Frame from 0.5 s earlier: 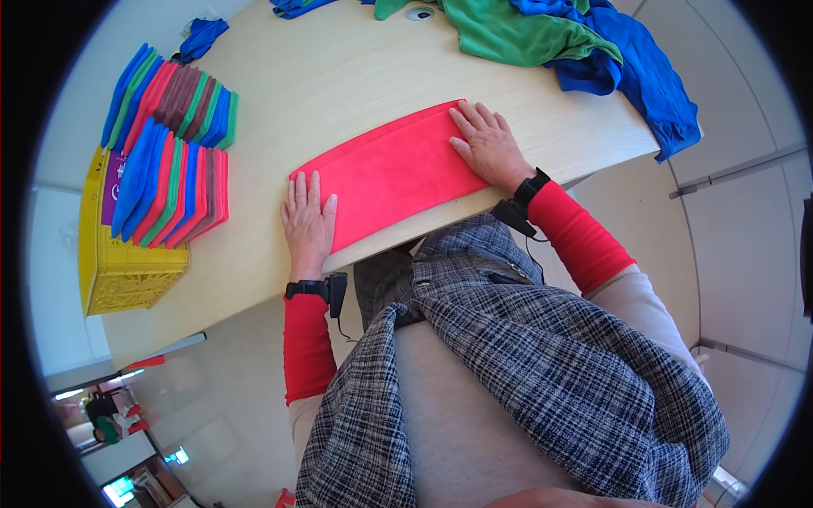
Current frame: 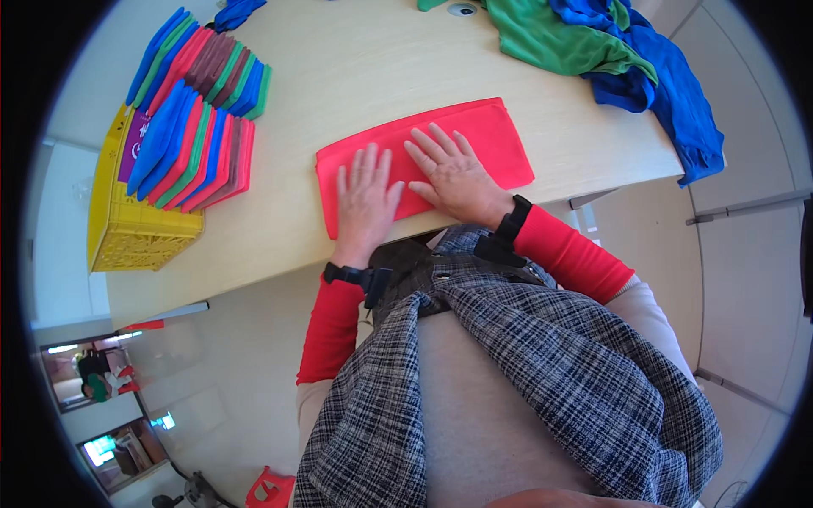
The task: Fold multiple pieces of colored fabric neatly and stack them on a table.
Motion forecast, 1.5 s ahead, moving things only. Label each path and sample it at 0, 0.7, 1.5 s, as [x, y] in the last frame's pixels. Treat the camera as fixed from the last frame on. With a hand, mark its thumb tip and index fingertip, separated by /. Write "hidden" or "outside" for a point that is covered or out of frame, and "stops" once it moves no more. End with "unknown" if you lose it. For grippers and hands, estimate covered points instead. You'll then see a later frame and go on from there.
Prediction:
left hand: [396, 185]/[379, 152] [357, 189]/[336, 163] [377, 188]/[350, 164]
right hand: [416, 182]/[414, 139] [414, 189]/[406, 151] [459, 162]/[447, 134]

